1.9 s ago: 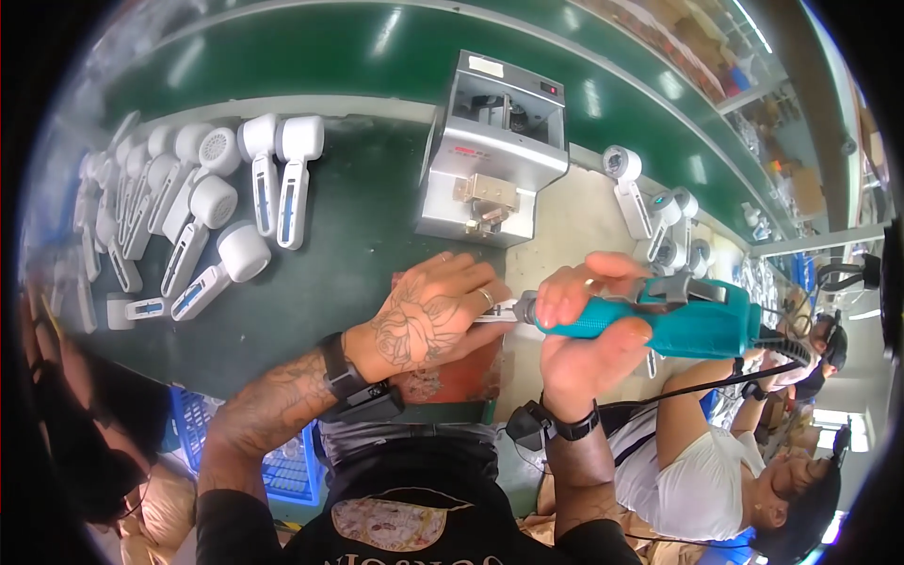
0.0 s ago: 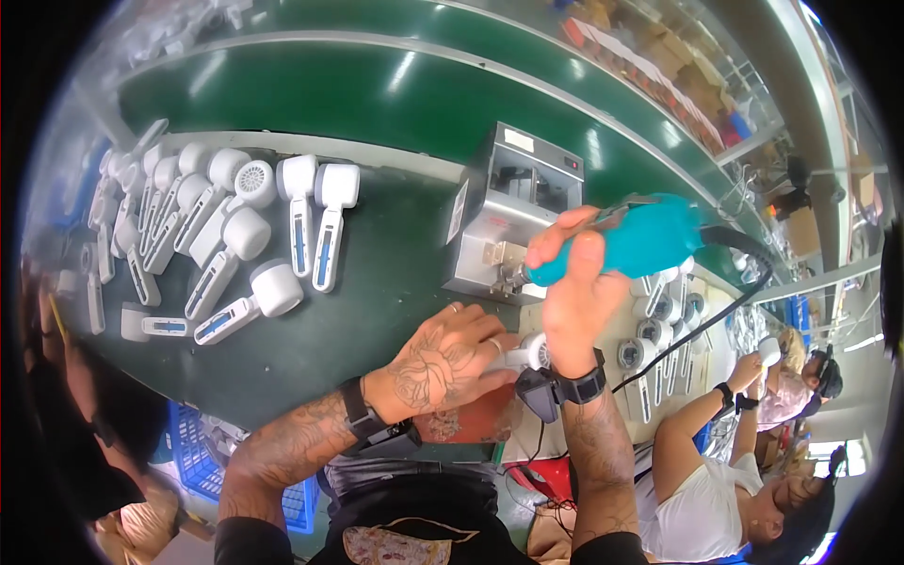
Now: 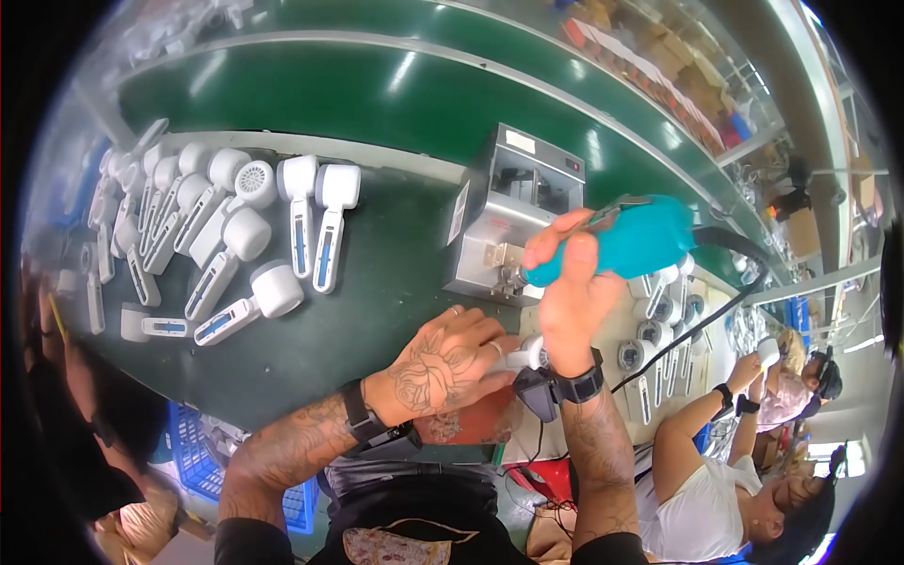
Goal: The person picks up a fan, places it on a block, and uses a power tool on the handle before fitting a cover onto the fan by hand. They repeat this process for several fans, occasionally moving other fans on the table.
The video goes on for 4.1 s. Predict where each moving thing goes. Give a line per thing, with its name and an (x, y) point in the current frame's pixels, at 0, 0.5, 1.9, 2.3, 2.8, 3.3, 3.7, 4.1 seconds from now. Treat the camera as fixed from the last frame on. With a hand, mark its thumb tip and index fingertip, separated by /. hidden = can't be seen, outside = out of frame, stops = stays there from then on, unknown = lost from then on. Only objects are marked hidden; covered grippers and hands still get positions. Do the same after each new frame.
teal electric screwdriver: (616, 243) (639, 321) (635, 249) (607, 253) (631, 368) (628, 364) (663, 464) (668, 469)
white handheld fan: (517, 359) hidden (521, 353) (514, 363) (515, 360) (504, 356) (471, 360) (363, 231)
right hand: (591, 237)/(563, 223) (626, 324)/(588, 284) (608, 237)/(583, 219) (568, 248)/(548, 244) (602, 379)/(582, 333) (583, 364)/(573, 344) (688, 481)/(652, 435) (657, 491)/(635, 441)

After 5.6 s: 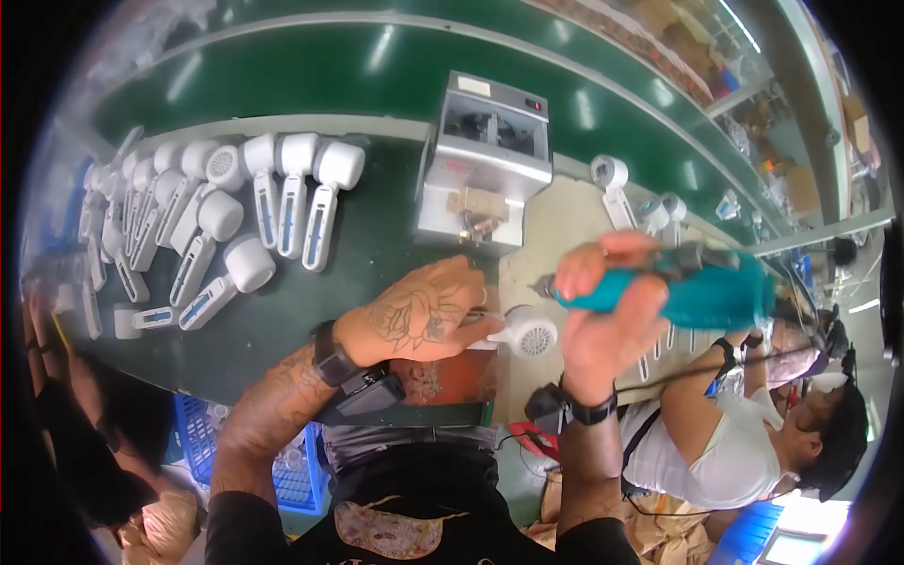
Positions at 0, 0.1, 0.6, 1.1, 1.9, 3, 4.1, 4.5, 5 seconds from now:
teal electric screwdriver: (667, 292) (639, 229) (564, 188) (613, 268) (575, 183) (603, 313) (630, 293) (628, 291) (639, 362)
white handheld fan: (506, 335) (506, 323) (485, 305) (493, 308) (496, 308) (501, 311) (112, 259) (94, 244) hidden
left hand: (492, 329)/(488, 308) (490, 334)/(486, 308) (481, 323)/(483, 287) (488, 327)/(487, 293) (480, 324)/(490, 291) (485, 325)/(499, 294) (128, 274)/(116, 265) (102, 253)/(91, 253) (105, 214)/(93, 204)
right hand: (665, 295)/(607, 235) (619, 220)/(573, 191) (533, 184)/(514, 184) (584, 261)/(560, 243) (539, 172)/(519, 168) (582, 310)/(563, 296) (621, 281)/(604, 255) (611, 281)/(601, 257) (613, 360)/(603, 321)

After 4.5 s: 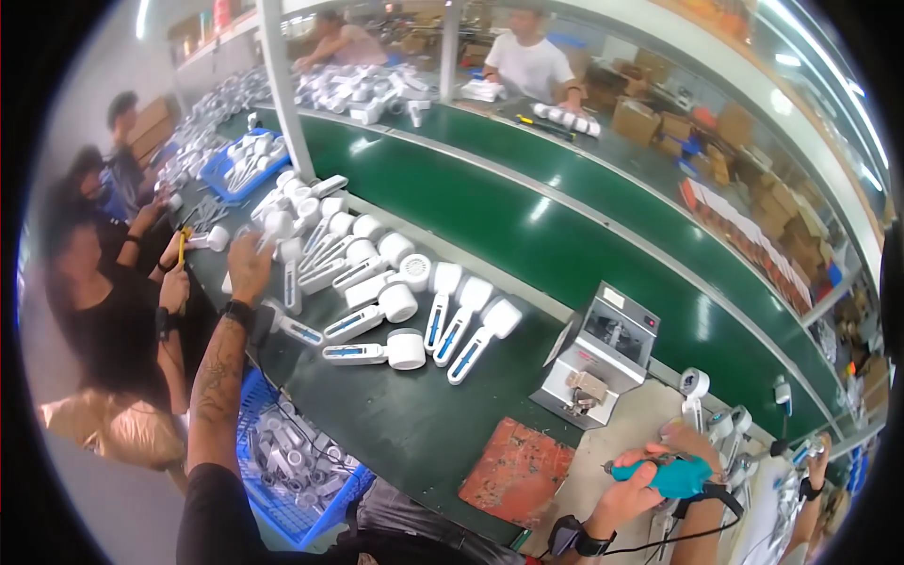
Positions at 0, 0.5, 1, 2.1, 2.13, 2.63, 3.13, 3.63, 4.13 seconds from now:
teal electric screwdriver: (664, 475) (652, 529) (648, 564) (634, 519) (633, 521) (681, 515) (647, 378) (655, 448) (647, 446)
white handheld fan: hidden (671, 457) (667, 457) (598, 464) (598, 464) (570, 473) (563, 459) stops
left hand: (270, 245)/(260, 236) (296, 225)/(290, 209) (667, 472)/(655, 447) (572, 476)/(578, 456) (570, 477)/(577, 455) (551, 478)/(559, 461) (543, 474)/(565, 450) (548, 477)/(566, 450) (551, 473)/(562, 448)
right hand: (653, 463)/(654, 447) (632, 519)/(638, 495) (626, 559)/(635, 527) (612, 509)/(622, 487) (612, 511)/(622, 488) (703, 544)/(668, 494) (628, 370)/(615, 364) (648, 446)/(633, 421) (623, 439)/(614, 435)

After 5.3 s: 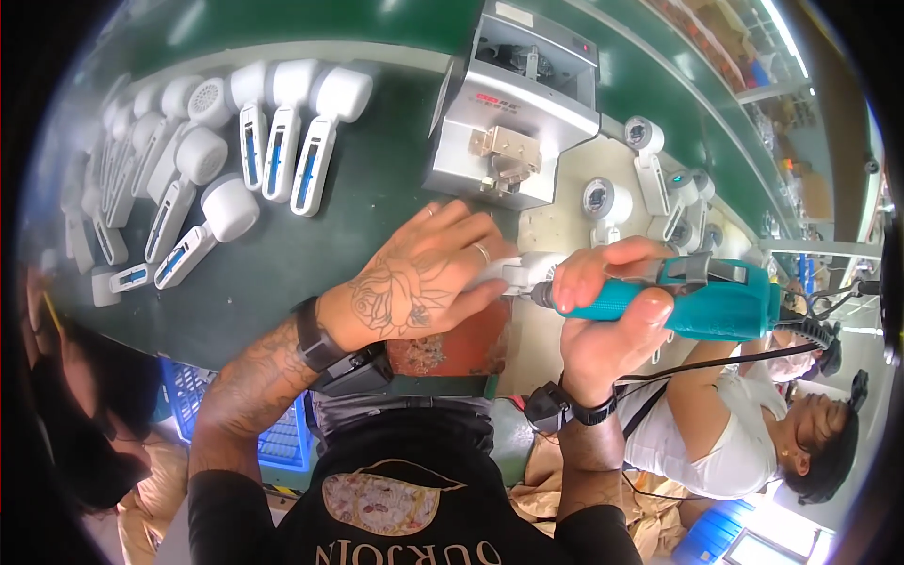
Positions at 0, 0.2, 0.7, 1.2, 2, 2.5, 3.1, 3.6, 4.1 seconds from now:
teal electric screwdriver: (667, 299) (658, 294) (650, 282) hidden hidden hidden hidden hidden hidden
white handheld fan: (514, 273) (512, 266) (520, 276) (286, 218) (84, 185) (110, 157) (117, 153) (111, 159) (103, 173)
left hand: (493, 286)/(501, 259) (487, 281)/(499, 253) (499, 291)/(502, 256) (284, 266)/(257, 211) (90, 201)/(79, 198) (118, 170)/(104, 161) (129, 166)/(114, 158) (126, 176)/(105, 165) (140, 172)/(107, 150)
right hand: (673, 310)/(612, 246) (648, 301)/(600, 246) (628, 273)/(588, 250) (727, 381)/(669, 326) (624, 322)/(598, 310) (619, 332)/(604, 336) (649, 353)/(602, 326) (628, 339)/(598, 334) (644, 365)/(598, 335)

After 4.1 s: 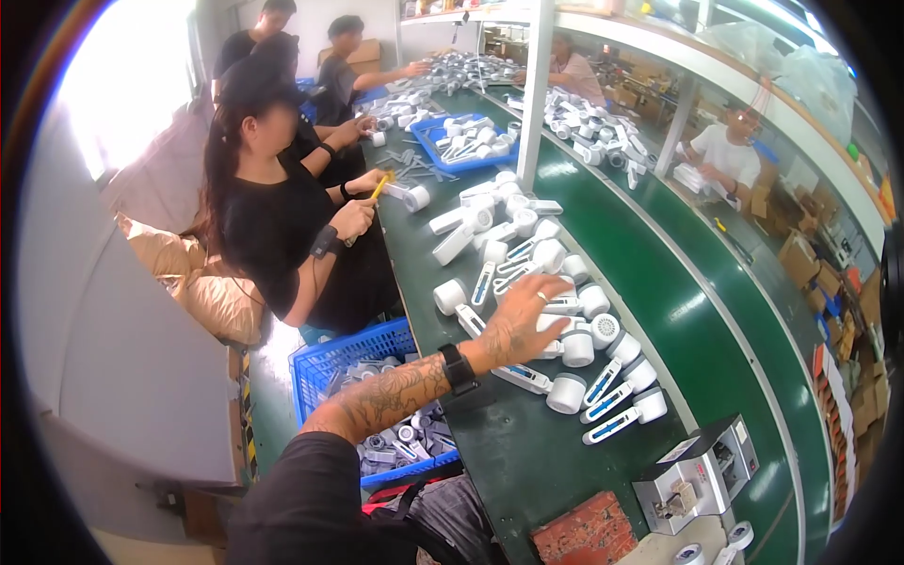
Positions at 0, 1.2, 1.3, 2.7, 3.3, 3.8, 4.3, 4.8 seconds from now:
white handheld fan: (688, 558) (688, 558) (688, 558) (688, 558) (688, 558) outside outside (635, 564)
left hand: (564, 321)/(570, 288) (555, 520)/(550, 513) (555, 520)/(550, 513) (548, 513)/(557, 511) (549, 515)/(555, 513) outside outside outside/(626, 555)

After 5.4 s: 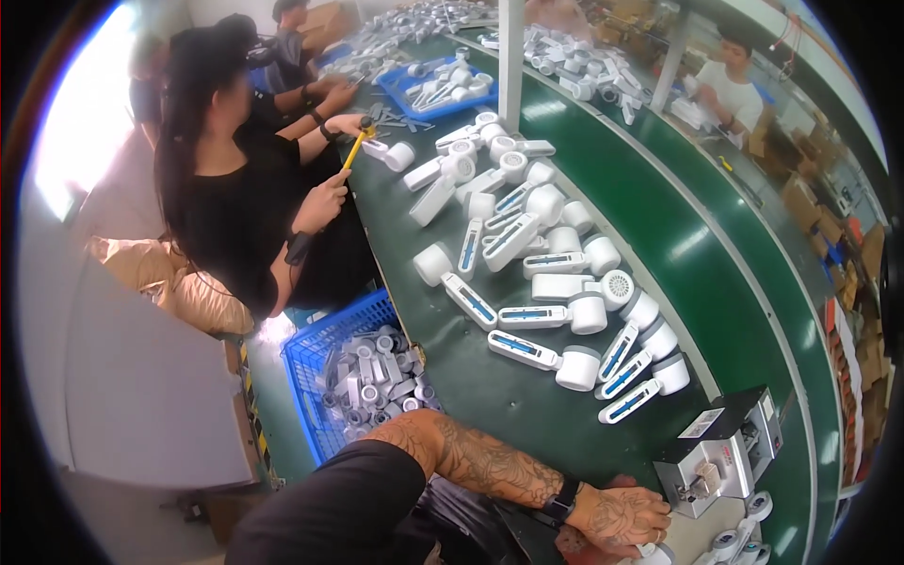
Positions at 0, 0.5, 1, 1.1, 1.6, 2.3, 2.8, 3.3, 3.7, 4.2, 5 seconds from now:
teal electric screwdriver: hidden hidden outside outside (753, 557) (762, 497) (727, 558) (706, 520) (751, 555) (766, 498) outside
white handheld fan: (650, 554) (641, 560) (648, 545) (642, 541) (656, 557) (641, 536) (644, 535) (627, 516) (641, 528) (642, 535) (645, 540)
left hand: (630, 554)/(655, 537) (627, 561)/(650, 547) (629, 544)/(649, 535) (624, 538)/(638, 526) (628, 557)/(651, 538) (624, 541)/(650, 527) (629, 542)/(653, 524) (624, 531)/(654, 511) (627, 532)/(652, 521) (627, 538)/(651, 526) (628, 539)/(650, 529)

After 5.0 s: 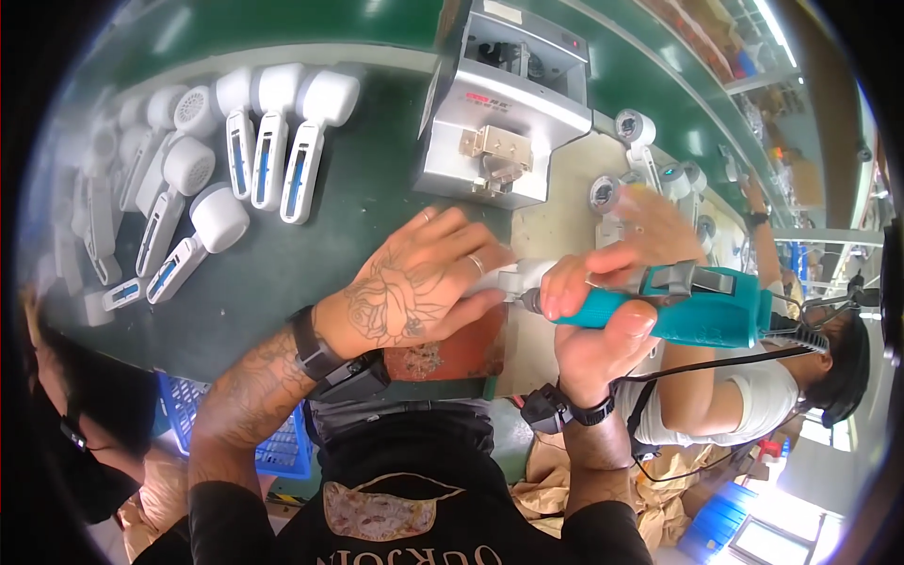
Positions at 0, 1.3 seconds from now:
teal electric screwdriver: (658, 307) (684, 391)
white handheld fan: (508, 280) (49, 187)
left hand: (486, 295)/(499, 262) (70, 199)/(56, 193)
right hand: (641, 320)/(595, 260) (694, 400)/(651, 353)

